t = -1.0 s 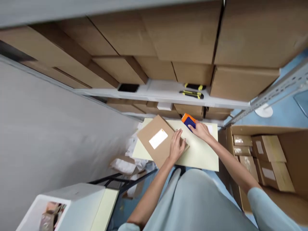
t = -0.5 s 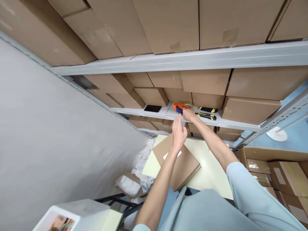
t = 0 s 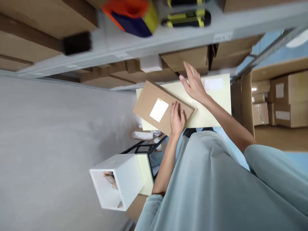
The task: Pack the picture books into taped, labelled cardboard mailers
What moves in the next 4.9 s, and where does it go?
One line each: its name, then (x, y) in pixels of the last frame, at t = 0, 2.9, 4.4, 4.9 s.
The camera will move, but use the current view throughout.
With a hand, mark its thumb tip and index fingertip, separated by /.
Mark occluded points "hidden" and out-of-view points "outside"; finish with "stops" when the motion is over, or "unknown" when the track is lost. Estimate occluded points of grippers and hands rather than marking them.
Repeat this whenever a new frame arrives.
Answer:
long taped cardboard mailer box: (163, 110) hidden (158, 104) (158, 104)
white shipping label: (214, 83) (214, 83) (212, 81) (202, 83)
right hand: (181, 76)/(180, 61) (209, 91)/(214, 93) (222, 83)/(220, 83) (210, 87)/(207, 76)

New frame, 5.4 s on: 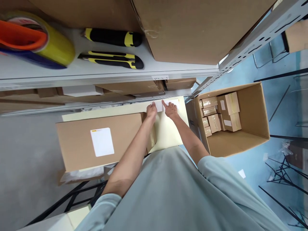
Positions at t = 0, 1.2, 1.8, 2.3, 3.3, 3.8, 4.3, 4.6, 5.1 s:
white shipping label: (159, 106) (124, 148) (21, 217) outside outside (10, 221) (50, 179) (68, 173) (80, 171)
left hand: (154, 100)/(157, 104) (103, 146)/(117, 150) outside outside (2, 185)/(2, 184) outside (8, 187)/(43, 180) (39, 179)/(57, 175) (51, 180)/(66, 176)
right hand: (168, 110)/(163, 100) (142, 137)/(144, 136) outside/(60, 208) outside/(34, 212) outside outside/(39, 228) (58, 207)/(60, 203) (89, 187)/(87, 188) (82, 175)/(102, 166)

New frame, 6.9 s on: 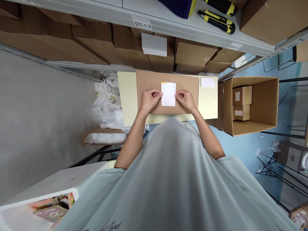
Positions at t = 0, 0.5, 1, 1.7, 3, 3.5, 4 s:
long taped cardboard mailer box: (168, 93) (168, 93) (168, 93) (168, 93) (176, 113) (184, 118) (274, 163)
white shipping label: (168, 94) (168, 95) (167, 95) (168, 95) hidden hidden (294, 159)
left hand: (161, 94)/(162, 95) (162, 95)/(162, 96) (163, 91)/(161, 85) (165, 95)/(164, 84) (154, 105)/(150, 101) (168, 112)/(159, 106) (287, 164)/(286, 150)
right hand: (176, 95)/(176, 97) (175, 96)/(175, 98) (168, 97)/(169, 89) (171, 95)/(173, 85) (203, 121)/(208, 115) (211, 133)/(215, 125) (273, 187)/(270, 181)

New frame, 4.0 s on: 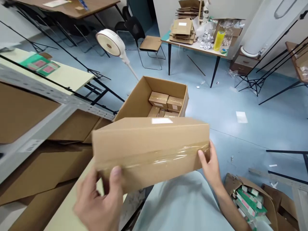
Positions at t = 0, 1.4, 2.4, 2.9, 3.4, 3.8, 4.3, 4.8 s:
long taped cardboard mailer box: (153, 153) (191, 52) (154, 83) (156, 95) (155, 95) (155, 95) hidden hidden
white shipping label: (162, 121) hidden (152, 87) hidden hidden hidden hidden hidden
left hand: (116, 169)/(103, 160) (180, 57)/(178, 58) (162, 84)/(162, 85) (163, 96)/(164, 96) (157, 80)/(157, 80) (160, 49)/(161, 50) (164, 27)/(164, 28) (167, 27)/(166, 30)

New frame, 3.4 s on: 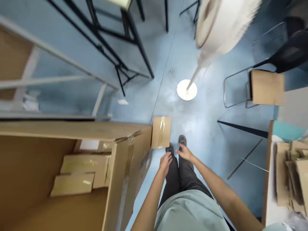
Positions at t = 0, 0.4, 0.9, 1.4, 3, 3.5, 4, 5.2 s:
stack of flattened cardboard mailers: (298, 180) (298, 180) (298, 180) (298, 180) (296, 158) (284, 141) outside outside
left hand: (170, 154)/(170, 152) (236, 176)/(235, 170) outside/(305, 174) outside/(300, 156) unknown

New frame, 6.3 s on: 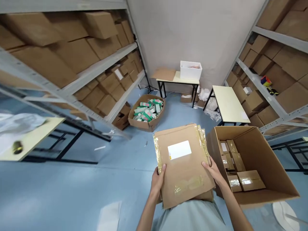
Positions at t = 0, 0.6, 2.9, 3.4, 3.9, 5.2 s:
stack of flattened cardboard mailers: (183, 164) (175, 111) (159, 74) (158, 73) (158, 73) hidden
pink picture book: hidden hidden (183, 69) (183, 69) (184, 68) (221, 76)
left hand: (165, 163)/(164, 165) (164, 103)/(163, 107) (154, 67)/(151, 69) (174, 57)/(174, 58) (183, 67)/(183, 67) (219, 73)/(218, 77)
right hand: (203, 161)/(203, 154) (188, 101)/(188, 102) (165, 66)/(168, 69) (178, 59)/(180, 61) (185, 68)/(185, 69) (223, 74)/(222, 78)

